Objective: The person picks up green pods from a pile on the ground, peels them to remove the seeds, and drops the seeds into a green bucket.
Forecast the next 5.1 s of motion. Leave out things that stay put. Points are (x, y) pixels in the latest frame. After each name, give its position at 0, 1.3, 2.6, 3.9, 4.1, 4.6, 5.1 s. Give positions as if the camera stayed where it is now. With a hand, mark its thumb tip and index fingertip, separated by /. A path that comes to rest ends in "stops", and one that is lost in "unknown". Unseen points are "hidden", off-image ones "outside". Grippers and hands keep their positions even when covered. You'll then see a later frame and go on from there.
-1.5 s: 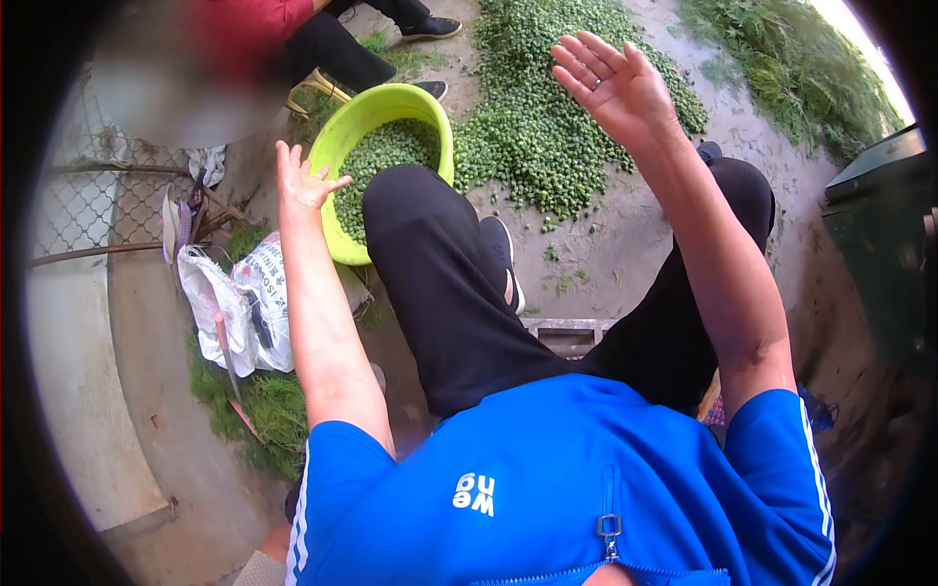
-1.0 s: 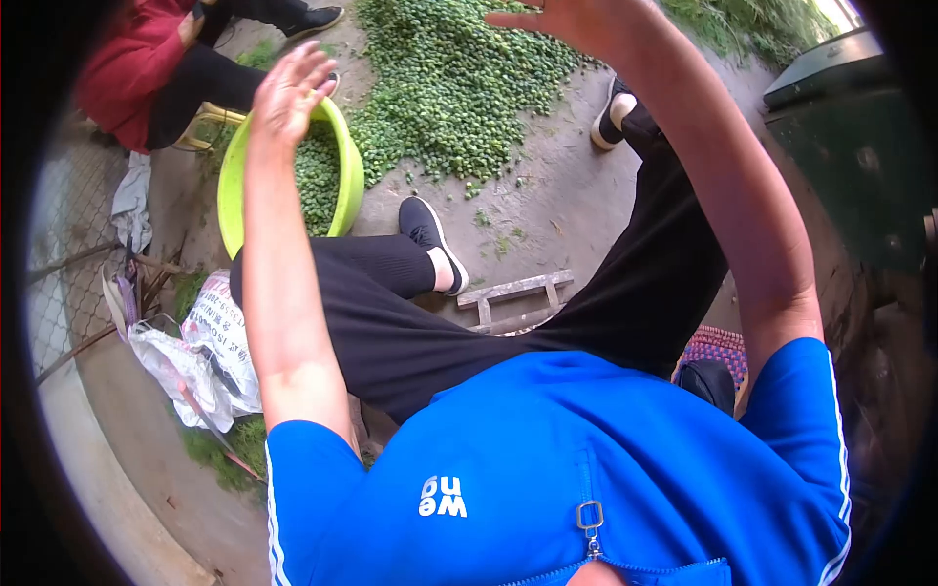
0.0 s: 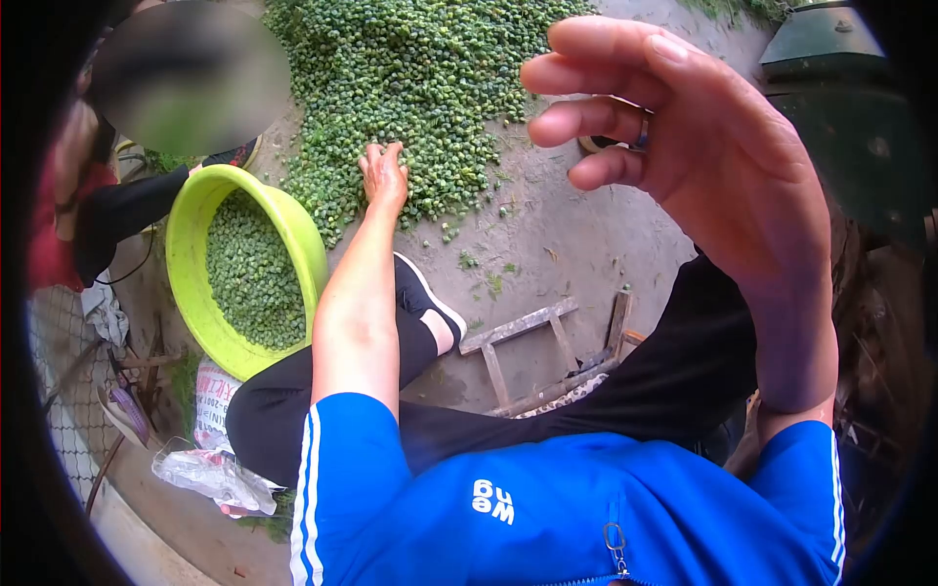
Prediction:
handful of green pods: hidden (257, 199) (324, 127) (303, 148) (302, 162) (306, 167) (289, 174)

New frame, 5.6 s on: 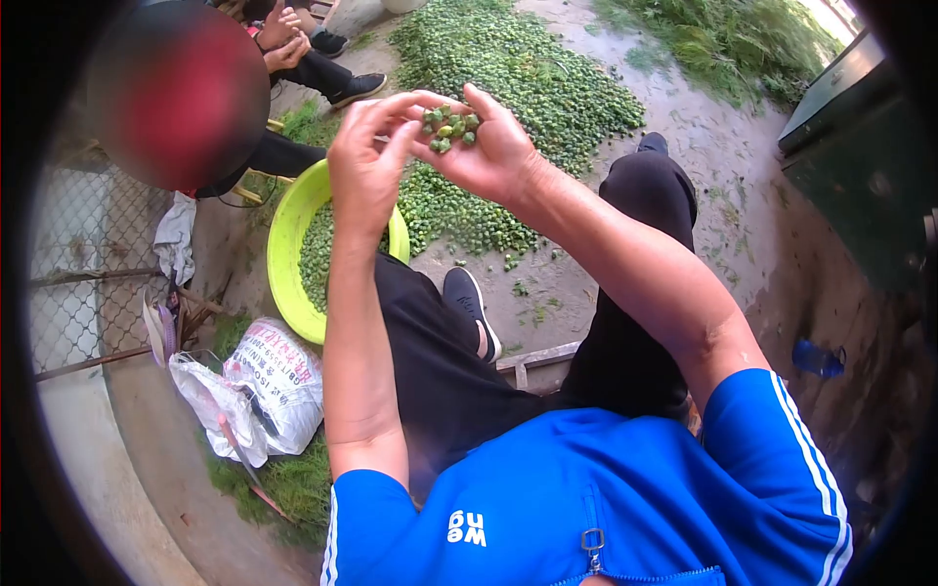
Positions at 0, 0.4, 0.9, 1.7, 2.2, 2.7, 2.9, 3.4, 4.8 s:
left hand: (415, 126)/(415, 98) (441, 131)/(448, 114) (399, 125)/(407, 112) (453, 145)/(449, 125) (433, 138)/(432, 121) (463, 143)/(455, 125) (457, 143)/(449, 128) (472, 150)/(460, 134) (281, 203)/(266, 190)
right hand: (469, 89)/(416, 96) (466, 94)/(436, 110) (474, 89)/(417, 95) (468, 100)/(417, 107) (461, 105)/(422, 103) (473, 101)/(426, 104) (474, 100)/(427, 101) (476, 99)/(429, 101) (479, 81)/(426, 84)

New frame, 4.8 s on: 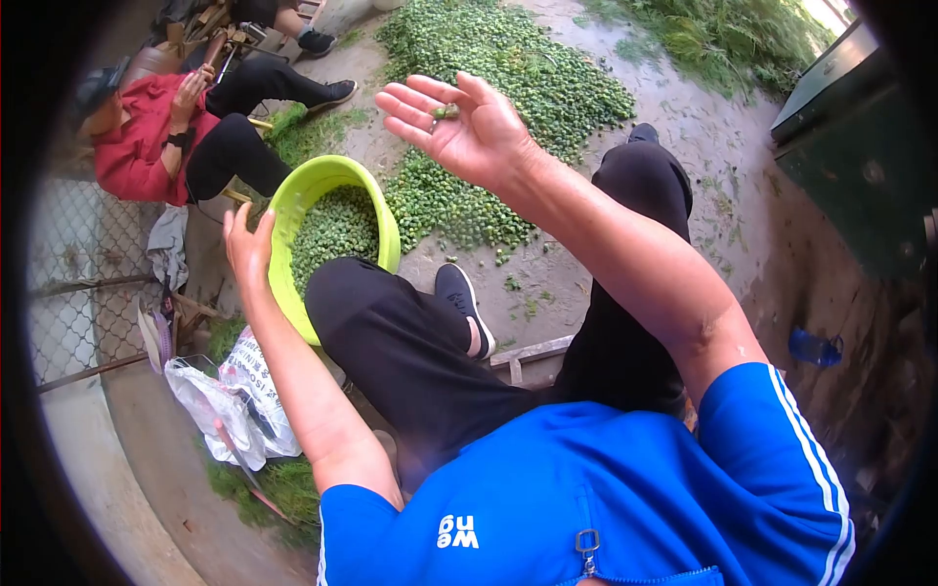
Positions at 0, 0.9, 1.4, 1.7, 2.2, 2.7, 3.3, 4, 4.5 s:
handful of green pods: (444, 111) (432, 130) (460, 103) (467, 95) hidden hidden hidden hidden hidden
handful of green pods: hidden hidden hidden hidden hidden hidden hidden (478, 208) (449, 125)
left hand: (268, 205)/(254, 192) (404, 125)/(401, 121) (408, 133)/(403, 132) (436, 136)/(460, 139) (367, 145)/(409, 146) (406, 189)/(401, 181) (478, 207)/(472, 191) (487, 206)/(484, 202) (429, 110)/(446, 97)
right hand: (461, 75)/(408, 80) (428, 99)/(406, 116) (456, 85)/(446, 89) (496, 62)/(442, 63) (485, 73)/(478, 59) (511, 74)/(500, 72) (560, 141)/(552, 139) (568, 158)/(561, 143) (522, 85)/(496, 103)

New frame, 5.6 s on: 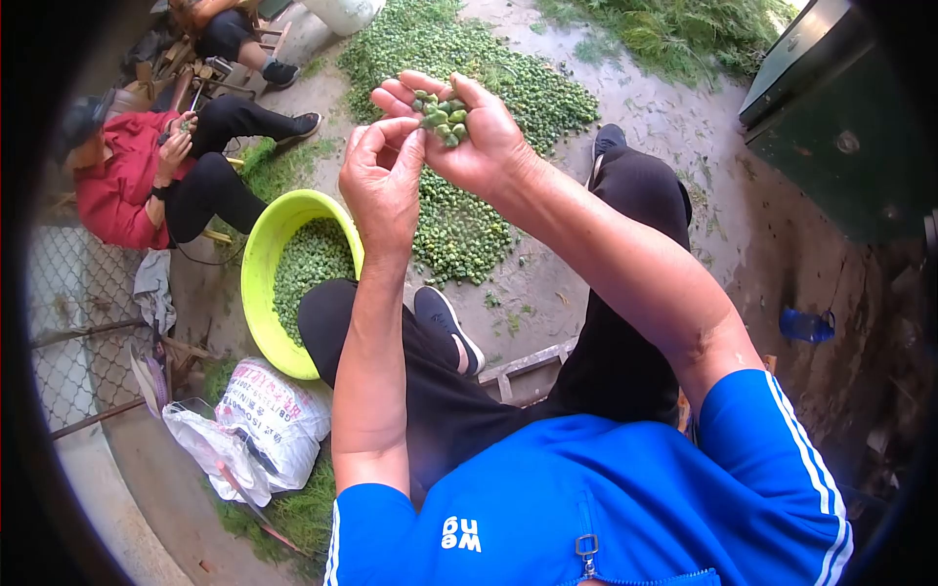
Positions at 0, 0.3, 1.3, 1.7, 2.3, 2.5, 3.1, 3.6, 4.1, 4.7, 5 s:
handful of green pods: (441, 117) (458, 105) (439, 125) (437, 125) (449, 132) (433, 128) (423, 144) (413, 164) (416, 162) (421, 155) (411, 163)
left hand: (423, 133)/(414, 117) (448, 181)/(446, 184) (387, 130)/(396, 112) (326, 131)/(363, 104) (300, 147)/(358, 116) (219, 184)/(251, 161) (407, 154)/(410, 118) (413, 171)/(404, 148) (335, 157)/(340, 137) (409, 175)/(399, 156) (399, 170)/(390, 147)
right hand: (458, 77)/(406, 76) (476, 69)/(428, 65) (458, 85)/(412, 95) (460, 85)/(406, 91) (453, 93)/(410, 109) (446, 85)/(389, 97) (436, 97)/(399, 116) (427, 116)/(378, 134) (435, 117)/(383, 126) (436, 104)/(381, 117) (432, 114)/(376, 130)

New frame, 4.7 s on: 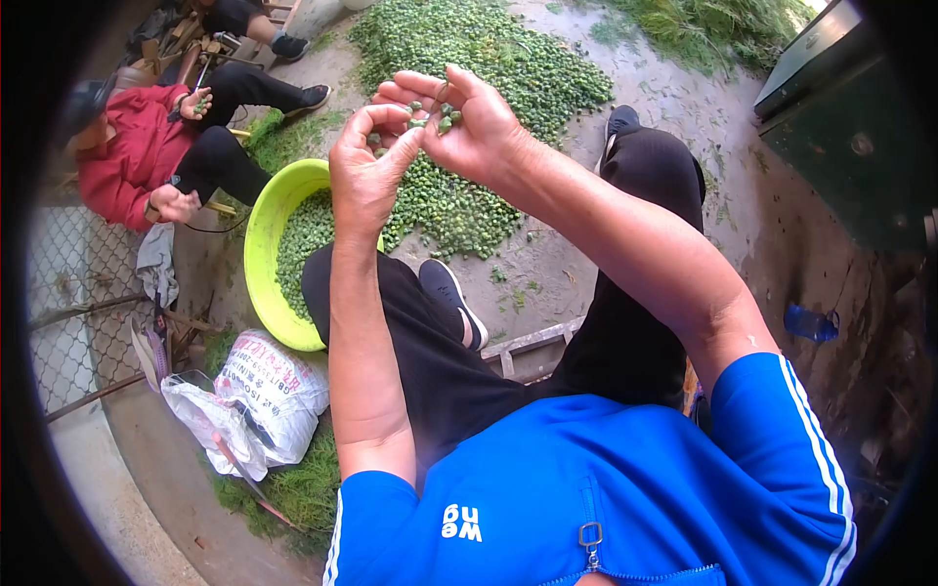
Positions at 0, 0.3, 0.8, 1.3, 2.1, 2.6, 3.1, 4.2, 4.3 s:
handful of green pods: (434, 117) (423, 124) (428, 131) (444, 123) (429, 140) (372, 140) (377, 151) (383, 158) (383, 159)
left hand: (421, 136)/(411, 116) (411, 131)/(401, 107) (421, 128)/(420, 108) (321, 111)/(355, 104) (456, 138)/(449, 119) (364, 115)/(365, 106) (375, 117)/(357, 115) (386, 119)/(366, 124) (384, 119)/(368, 122)
right hand: (451, 68)/(394, 79) (447, 76)/(388, 91) (445, 80)/(400, 96) (448, 74)/(395, 89) (446, 83)/(400, 101) (416, 87)/(409, 98) (382, 134)/(396, 133) (392, 143)/(405, 135) (396, 140)/(407, 134)

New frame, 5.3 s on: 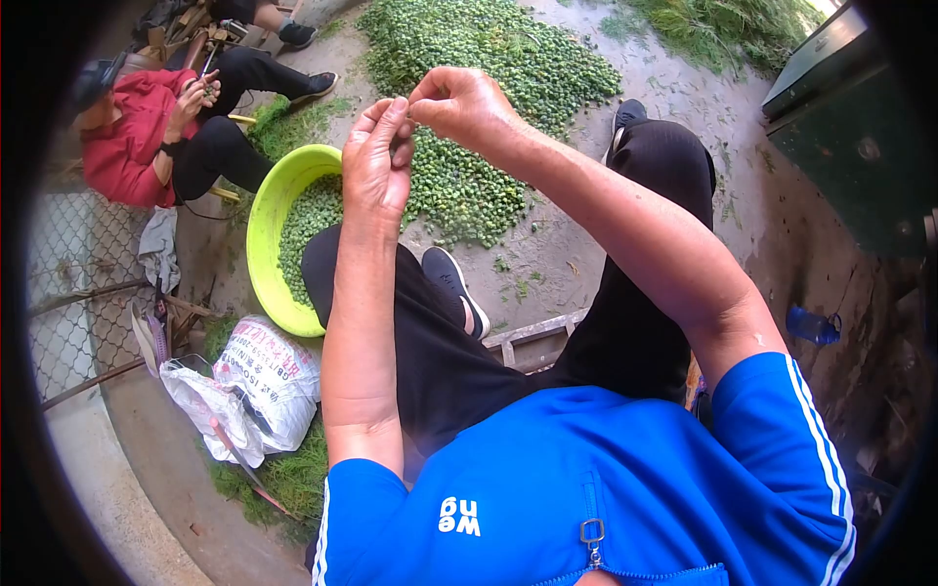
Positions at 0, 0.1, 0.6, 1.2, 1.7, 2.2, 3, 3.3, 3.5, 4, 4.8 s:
handful of green pods: hidden hidden hidden hidden hidden hidden (472, 178) (442, 123) (442, 64) (481, 49) (447, 94)
left hand: (399, 104)/(393, 104) (398, 105)/(393, 104) (386, 102)/(393, 104) (241, 214)/(219, 213) (406, 137)/(402, 127) (499, 159)/(498, 145) (473, 166)/(471, 161) (424, 109)/(437, 103) (419, 39)/(444, 35) (401, 3)/outside (441, 66)/(438, 55)
right hand: (416, 110)/(419, 104) (415, 110)/(417, 108) (413, 100)/(412, 108) (633, 52)/(643, 7) (571, 65)/(570, 60) (605, 125)/(592, 95) (590, 154)/(573, 118) (504, 58)/(502, 68) (502, 33)/(474, 48) (495, 23)/(470, 15) (444, 57)/(420, 57)

